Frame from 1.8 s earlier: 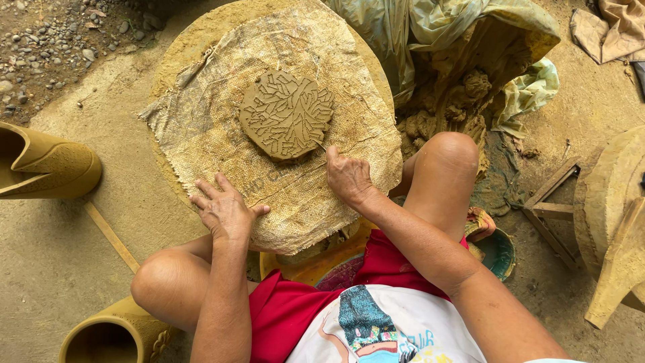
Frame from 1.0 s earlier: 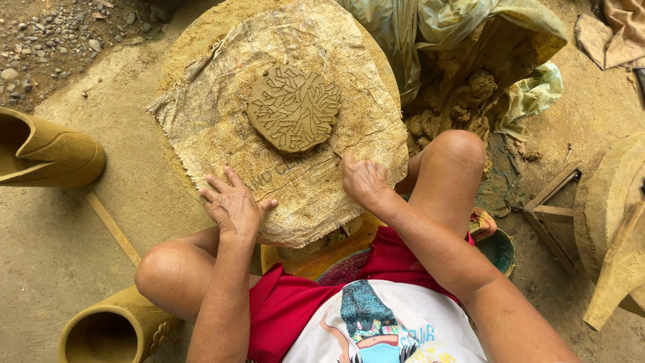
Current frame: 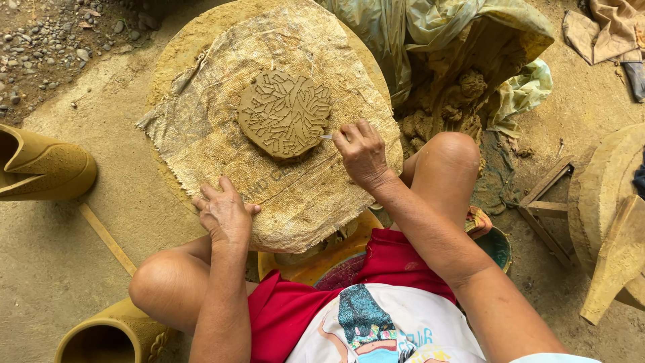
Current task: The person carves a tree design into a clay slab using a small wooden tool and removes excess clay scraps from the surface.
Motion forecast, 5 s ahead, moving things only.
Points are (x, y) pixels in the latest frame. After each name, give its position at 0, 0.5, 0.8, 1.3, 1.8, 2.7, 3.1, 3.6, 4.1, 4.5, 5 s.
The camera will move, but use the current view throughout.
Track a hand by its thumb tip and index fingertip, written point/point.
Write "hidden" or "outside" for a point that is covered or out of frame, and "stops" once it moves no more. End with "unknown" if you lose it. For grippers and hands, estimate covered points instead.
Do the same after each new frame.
small carving knife: (329, 136) (321, 141) (322, 143) (321, 146) (321, 149) (293, 200) (309, 175) (326, 147) stops
left hand: (261, 211)/(221, 183) (255, 209)/(216, 174) (253, 210)/(216, 176) (247, 208)/(211, 171) (247, 206)/(213, 170) (292, 202)/(277, 189) (281, 191)/(278, 191) (256, 190)/(217, 168) (260, 192)/(219, 176) stops
right hand: (340, 133)/(340, 133) (335, 137)/(334, 136) (334, 142)/(336, 146) (343, 143)/(341, 149) (333, 148)/(334, 152) (310, 201)/(303, 195) (323, 193)/(316, 196) (344, 143)/(341, 148) (335, 158)/(335, 158) (334, 156)/(334, 154) (335, 155)/(335, 162)

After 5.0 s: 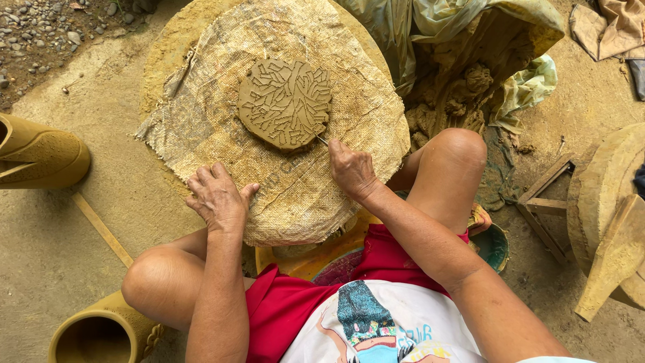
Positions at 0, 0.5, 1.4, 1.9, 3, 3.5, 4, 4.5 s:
small carving knife: (322, 140) (321, 137) (304, 194) (340, 135) (335, 112) (331, 105) (332, 94) (341, 114)
woven sack cloth: (278, 119) (278, 119) (278, 119) (287, 114) stops
left hand: (259, 187)/(218, 170) (260, 189)/(219, 172) (284, 191)/(287, 185) (245, 179)/(225, 154) (270, 191)/(227, 162) (276, 192)/(229, 170) (276, 191)/(230, 165) (272, 193)/(231, 164)
right hand: (335, 149)/(335, 156) (343, 146)/(335, 153) (315, 190)/(318, 197) (348, 147)/(347, 137) (336, 122)/(338, 113) (335, 115)/(335, 109) (337, 109)/(335, 115) (350, 121)/(348, 123)

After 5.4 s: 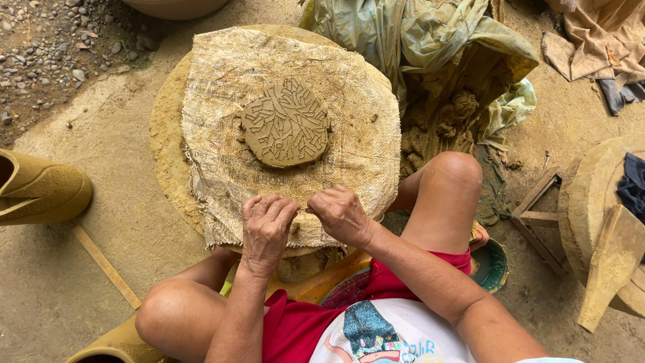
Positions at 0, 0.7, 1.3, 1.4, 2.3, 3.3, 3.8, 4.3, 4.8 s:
small carving knife: (303, 210) (336, 174) (347, 145) (345, 147) (341, 132) (334, 146) stops
left hand: (291, 210)/(296, 201) (265, 213)/(258, 201) (288, 232)/(266, 189) (288, 222)/(258, 189) (261, 218)/(223, 188) (221, 207)/(193, 183) stops
right hand: (308, 207)/(313, 207) (347, 176)/(348, 176) (354, 158)/(352, 153) (351, 159)/(350, 152) (355, 133)/(355, 138) (344, 147)/(346, 152) stops

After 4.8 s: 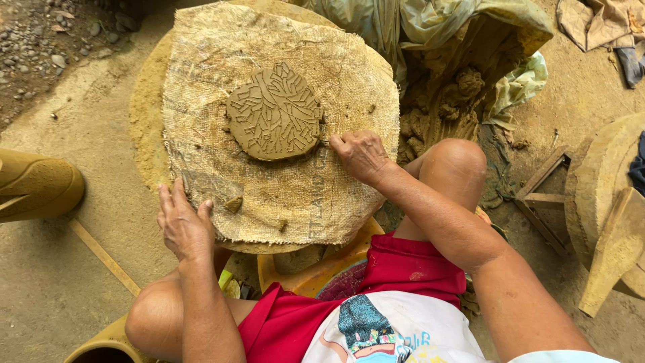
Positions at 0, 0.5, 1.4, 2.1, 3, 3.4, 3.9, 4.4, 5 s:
small carving knife: (324, 141) (330, 147) (322, 141) (328, 142) (295, 213) (332, 140) (329, 125) (334, 137) (335, 135)
left hand: (211, 206)/(177, 181) (219, 214)/(182, 187) (224, 215)/(186, 190) (225, 216)/(188, 193) (285, 214)/(285, 207) (255, 205)/(224, 197) (249, 204)/(207, 175) (238, 205)/(192, 179) (216, 193)/(171, 184)
right hand: (342, 139)/(343, 146) (338, 158)/(341, 167) (331, 150)/(332, 159) (341, 154)/(343, 164) (304, 207)/(311, 213) (343, 145)/(346, 148) (350, 125)/(347, 128) (346, 133)/(346, 138) (349, 135)/(351, 136)

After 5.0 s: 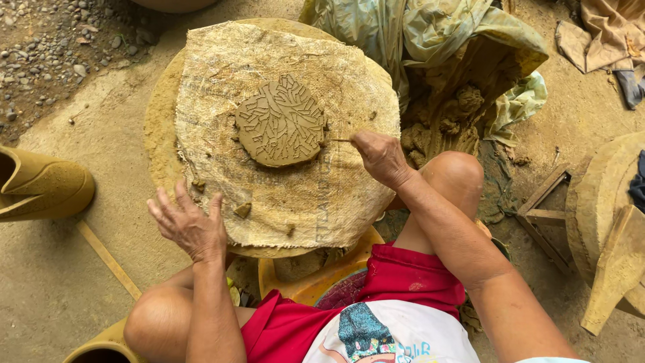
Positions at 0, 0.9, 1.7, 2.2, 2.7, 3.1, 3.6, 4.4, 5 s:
small carving knife: (340, 140) (375, 111) (353, 128) (302, 180) (300, 173) (306, 167) (313, 173) (311, 169) (325, 169)
woven sack cloth: (285, 135) (281, 140) (274, 144) (274, 144) (274, 144) (274, 144) (278, 144) stops
left hand: (223, 194)/(181, 184) (246, 211)/(242, 205) (279, 234)/(236, 185) (276, 232)/(236, 180) (280, 232)/(237, 182) (283, 231)/(240, 181) (274, 219)/(227, 181) (282, 219)/(232, 187) (280, 221)/(238, 186)
right hand: (352, 140)/(355, 142) (379, 119)/(375, 121) (362, 132)/(362, 138) (324, 174)/(323, 180) (316, 171)/(317, 178) (317, 172)/(320, 180) (333, 171)/(331, 177) (334, 165)/(333, 174) (346, 168)/(350, 175)

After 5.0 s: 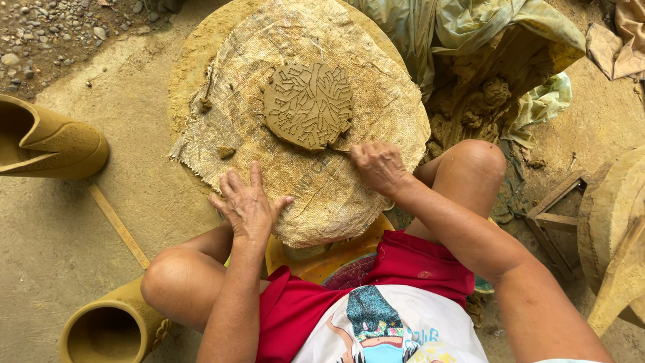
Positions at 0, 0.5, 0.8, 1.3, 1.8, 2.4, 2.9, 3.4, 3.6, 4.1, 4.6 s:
small carving knife: (341, 150) (333, 153) (334, 150) (336, 144) (335, 143) (342, 150) (335, 144) (346, 140) (336, 161) (313, 184) (340, 158)
carved clay slab: (308, 106) (303, 100) (306, 98) (304, 95) stops
small clay scrap: hidden hidden hidden hidden hidden hidden (340, 123) (345, 125) (331, 148) (312, 197) (312, 197)
left hand: (294, 199)/(254, 160) (279, 197)/(251, 163) (293, 197)/(257, 159) (302, 196)/(266, 163) (305, 197)/(267, 168) (305, 195)/(266, 172) (308, 194)/(269, 170) (309, 194)/(269, 171) (305, 191)/(274, 169) (291, 179)/(299, 174) (282, 174)/(272, 181)
right hand: (363, 150)/(366, 158) (341, 168)/(341, 174) (340, 165)/(342, 168) (341, 158)/(341, 165) (343, 153)/(343, 162) (349, 163)/(349, 171) (341, 156)/(340, 165) (348, 156)/(346, 160) (342, 175)/(343, 183) (323, 187)/(327, 189) (348, 170)/(350, 179)

